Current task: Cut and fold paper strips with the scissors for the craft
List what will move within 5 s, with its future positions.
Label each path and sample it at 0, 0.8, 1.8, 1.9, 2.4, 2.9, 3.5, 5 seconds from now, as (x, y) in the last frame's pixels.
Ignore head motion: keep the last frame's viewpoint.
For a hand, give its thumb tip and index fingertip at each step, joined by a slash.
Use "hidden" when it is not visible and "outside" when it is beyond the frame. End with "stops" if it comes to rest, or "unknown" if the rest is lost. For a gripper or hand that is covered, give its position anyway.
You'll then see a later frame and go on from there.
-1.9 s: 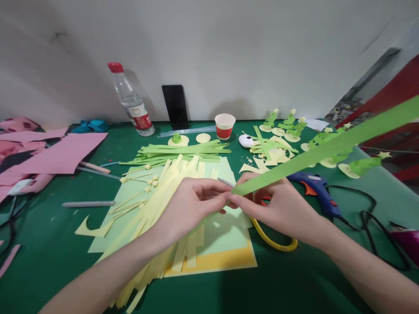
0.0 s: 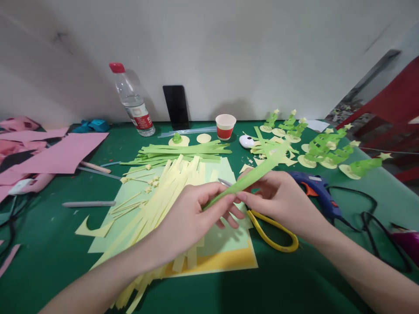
long green paper strips: (249, 179) (288, 155) (254, 179) (253, 178) (248, 186) (248, 190) (248, 186) (233, 204)
left hand: (238, 196)/(244, 213) (235, 200)/(242, 222) (237, 204)/(241, 198) (240, 202)/(245, 208) (238, 206)/(247, 223) (241, 210)/(249, 224) (239, 208)/(242, 222) (239, 215)/(242, 233)
right hand: (235, 196)/(230, 200) (275, 169)/(277, 171) (258, 187)/(266, 191) (244, 199)/(250, 199) (234, 215)/(237, 212) (235, 219)/(233, 215) (239, 208)/(237, 202) (266, 185)/(266, 188)

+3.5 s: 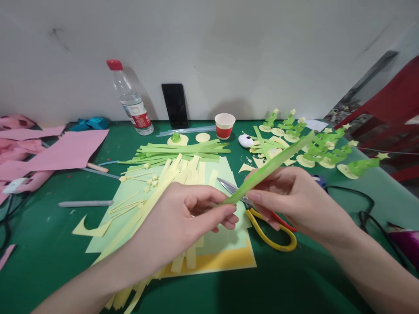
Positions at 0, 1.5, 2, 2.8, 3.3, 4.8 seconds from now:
long green paper strips: (247, 185) (232, 203) (225, 198) (215, 177) (229, 191) (218, 175)
left hand: (238, 208)/(241, 222) (238, 215)/(241, 232) (234, 200)/(245, 213) (215, 173)/(223, 179) (230, 192)/(240, 198) (198, 160)/(200, 165)
right hand: (238, 208)/(236, 201) (265, 184)/(265, 187) (303, 134)/(307, 138) (258, 192)/(256, 202) (246, 193)/(246, 200) (267, 200)/(278, 206)

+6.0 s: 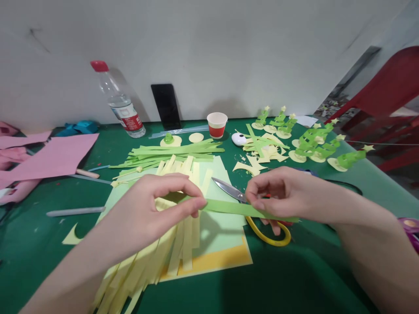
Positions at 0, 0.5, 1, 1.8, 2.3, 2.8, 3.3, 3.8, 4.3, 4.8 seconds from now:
long green paper strips: (219, 207) (211, 192) (190, 202) (150, 201) (147, 197) (193, 181) (198, 158) (227, 188) (248, 169) (308, 149)
left hand: (205, 197)/(200, 216) (189, 191)/(179, 205) (215, 196)/(217, 208) (226, 209)/(224, 218) (222, 204)/(221, 218) (181, 183)/(176, 189) (183, 173)/(183, 180) (212, 193)/(220, 204) (211, 198)/(215, 204) (206, 203)/(208, 208)
right hand: (254, 211)/(262, 217) (292, 184)/(305, 193) (234, 192)/(226, 194) (232, 217)/(228, 223) (235, 214)/(234, 222) (268, 179)/(274, 189) (272, 164)/(266, 162) (228, 188)/(229, 197) (254, 163)/(257, 173) (373, 103)/(348, 125)

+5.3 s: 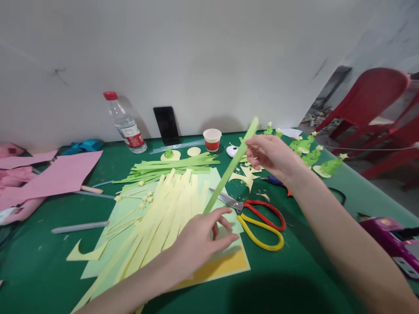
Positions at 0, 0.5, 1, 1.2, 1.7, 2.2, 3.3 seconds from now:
long green paper strips: (230, 168) (229, 173) (233, 167) (229, 166) (193, 160) (154, 178) (187, 176)
scissors with red and yellow handles: (246, 212) (246, 212) (246, 212) (246, 212) (246, 212) (246, 213) (241, 233)
left hand: (239, 234)/(236, 216) (228, 235)/(233, 238) (207, 198)/(217, 211) (201, 192)/(207, 193) (176, 182)/(173, 182) (154, 187)/(141, 197) (181, 167)/(171, 167)
right hand: (244, 144)/(253, 150) (229, 137)/(238, 142) (259, 127)/(260, 132) (267, 134)/(268, 137) (270, 170)/(264, 161) (256, 224)/(245, 203) (229, 259)/(215, 235)

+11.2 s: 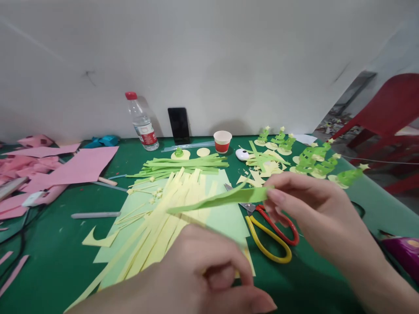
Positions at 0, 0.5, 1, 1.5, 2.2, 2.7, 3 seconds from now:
long green paper strips: (226, 198) (225, 210) (236, 225) (228, 225) (229, 215) (315, 141) (250, 201)
left hand: (269, 304)/(247, 306) (228, 175)/(235, 195) (242, 186)/(242, 194) (236, 195)/(235, 203) (240, 201)/(241, 212) (233, 222)/(226, 235) (228, 187)/(232, 206)
right hand: (259, 193)/(263, 206) (259, 144)/(266, 165) (229, 172)/(241, 181) (229, 187)/(232, 188) (232, 181)/(245, 185) (320, 123)/(338, 137) (240, 184)/(252, 188)

